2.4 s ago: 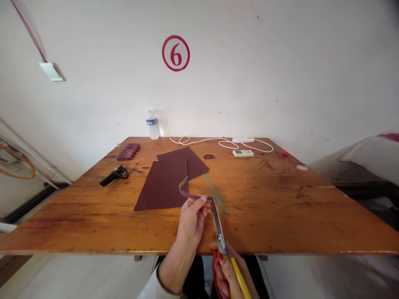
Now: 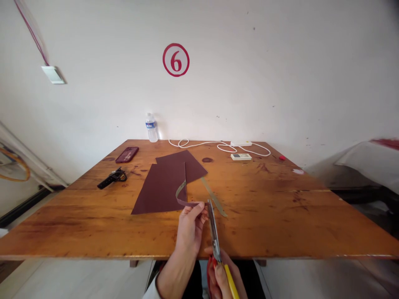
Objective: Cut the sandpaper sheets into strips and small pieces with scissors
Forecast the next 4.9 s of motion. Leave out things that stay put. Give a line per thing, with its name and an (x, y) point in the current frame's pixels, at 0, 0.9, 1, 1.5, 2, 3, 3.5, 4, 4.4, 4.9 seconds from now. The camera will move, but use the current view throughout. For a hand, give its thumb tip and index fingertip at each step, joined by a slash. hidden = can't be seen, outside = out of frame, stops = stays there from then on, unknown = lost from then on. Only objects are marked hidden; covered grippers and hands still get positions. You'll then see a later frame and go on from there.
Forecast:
narrow maroon sandpaper strip: (181, 202) (182, 198) (182, 197) (181, 197) (182, 194) (182, 194) (182, 193) (179, 196) stops
right hand: (217, 263)/(204, 254) (229, 250)/(206, 254) (229, 251)/(206, 253) (228, 258)/(206, 254) (222, 265)/(209, 259) (220, 266)/(208, 257) (220, 266)/(209, 257) (223, 262)/(208, 258) stops

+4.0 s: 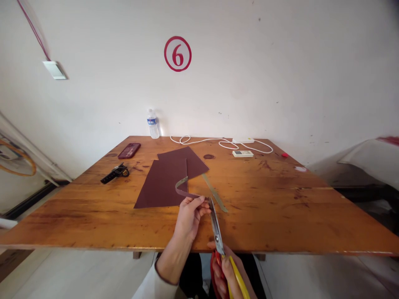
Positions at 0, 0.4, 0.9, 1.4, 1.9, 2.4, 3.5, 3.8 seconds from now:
scissors with red and yellow handles: (219, 243) (218, 245) (220, 246) (224, 248) (224, 250) (223, 251) (222, 244) (222, 244)
left hand: (207, 197)/(204, 200) (207, 197)/(204, 201) (207, 197)/(203, 201) (206, 204)/(202, 204) (205, 205)/(203, 205) (206, 205)/(203, 204) (207, 197)/(201, 201) (207, 197)/(203, 200)
right hand: (223, 256)/(209, 251) (220, 257)/(208, 254) (222, 257)/(210, 249) (224, 264)/(213, 255) (226, 263)/(212, 256) (225, 263)/(211, 256) (226, 257)/(211, 249) (225, 257)/(211, 248)

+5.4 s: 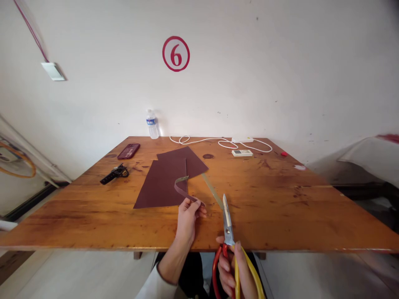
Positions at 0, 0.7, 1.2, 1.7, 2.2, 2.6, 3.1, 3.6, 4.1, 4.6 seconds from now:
scissors with red and yellow handles: hidden (228, 237) (228, 237) (228, 239) (228, 241) (226, 245) (226, 246) (225, 243) (222, 245) (222, 246)

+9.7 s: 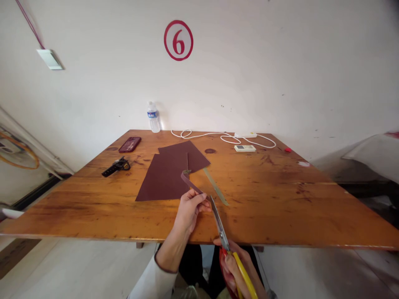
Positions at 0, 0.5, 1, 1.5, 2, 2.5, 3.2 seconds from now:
narrow maroon sandpaper strip: (187, 182) (186, 182) (188, 183) (187, 189) stops

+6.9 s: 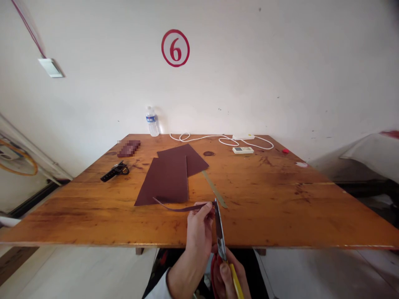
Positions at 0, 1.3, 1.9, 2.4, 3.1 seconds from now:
narrow maroon sandpaper strip: (184, 209) (183, 201) (185, 198) stops
right hand: (221, 261)/(210, 254) (235, 259)/(210, 254) (226, 264)/(212, 251) (224, 260)/(211, 250) (222, 259)/(211, 252)

